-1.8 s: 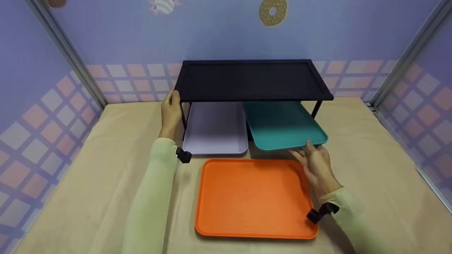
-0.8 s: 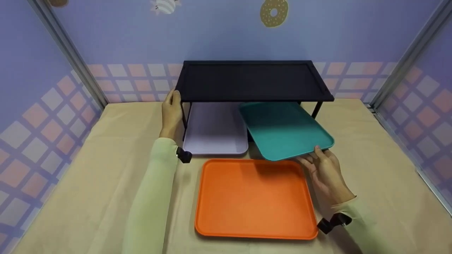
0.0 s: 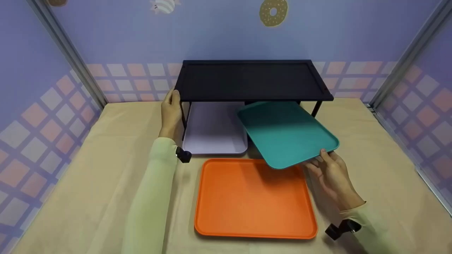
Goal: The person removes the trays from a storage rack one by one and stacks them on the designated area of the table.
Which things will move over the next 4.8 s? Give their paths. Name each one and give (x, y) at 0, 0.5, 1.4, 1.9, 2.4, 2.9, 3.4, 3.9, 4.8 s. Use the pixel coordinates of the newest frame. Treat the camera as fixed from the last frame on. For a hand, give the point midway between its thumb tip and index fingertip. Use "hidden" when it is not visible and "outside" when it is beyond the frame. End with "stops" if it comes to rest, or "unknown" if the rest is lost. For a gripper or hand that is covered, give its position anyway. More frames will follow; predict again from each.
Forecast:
teal tray: (287, 131) (289, 135) (293, 140) (293, 142) (291, 144) (287, 148) (284, 152) (279, 157) (272, 170)
right hand: (317, 142) (323, 145) (335, 150) (335, 151) (334, 151) (333, 152) (331, 153) (328, 154) (323, 160)

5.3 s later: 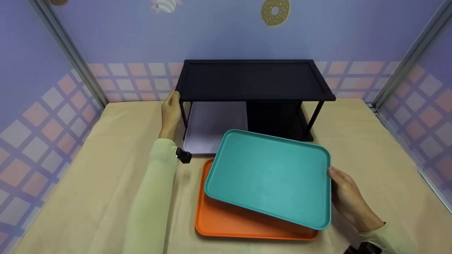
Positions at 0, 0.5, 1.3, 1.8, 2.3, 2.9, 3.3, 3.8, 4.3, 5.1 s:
teal tray: (270, 176) (267, 183) (263, 191) (262, 195) (260, 195) stops
right hand: (320, 163) (316, 166) (311, 168) (308, 170) (306, 169) (303, 172) (302, 175) (302, 176) (302, 157) (249, 140)

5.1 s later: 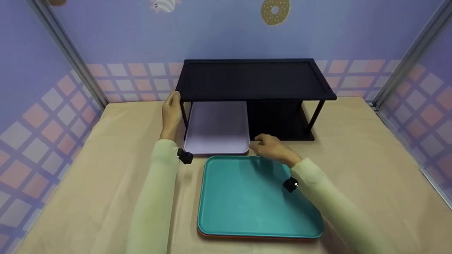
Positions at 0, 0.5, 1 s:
right hand: (250, 140) (244, 138) (240, 136)

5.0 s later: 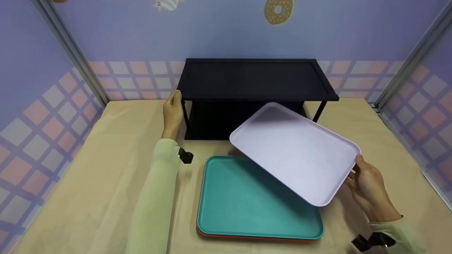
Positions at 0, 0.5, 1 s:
lavender tray: (295, 150) (292, 154) (289, 159)

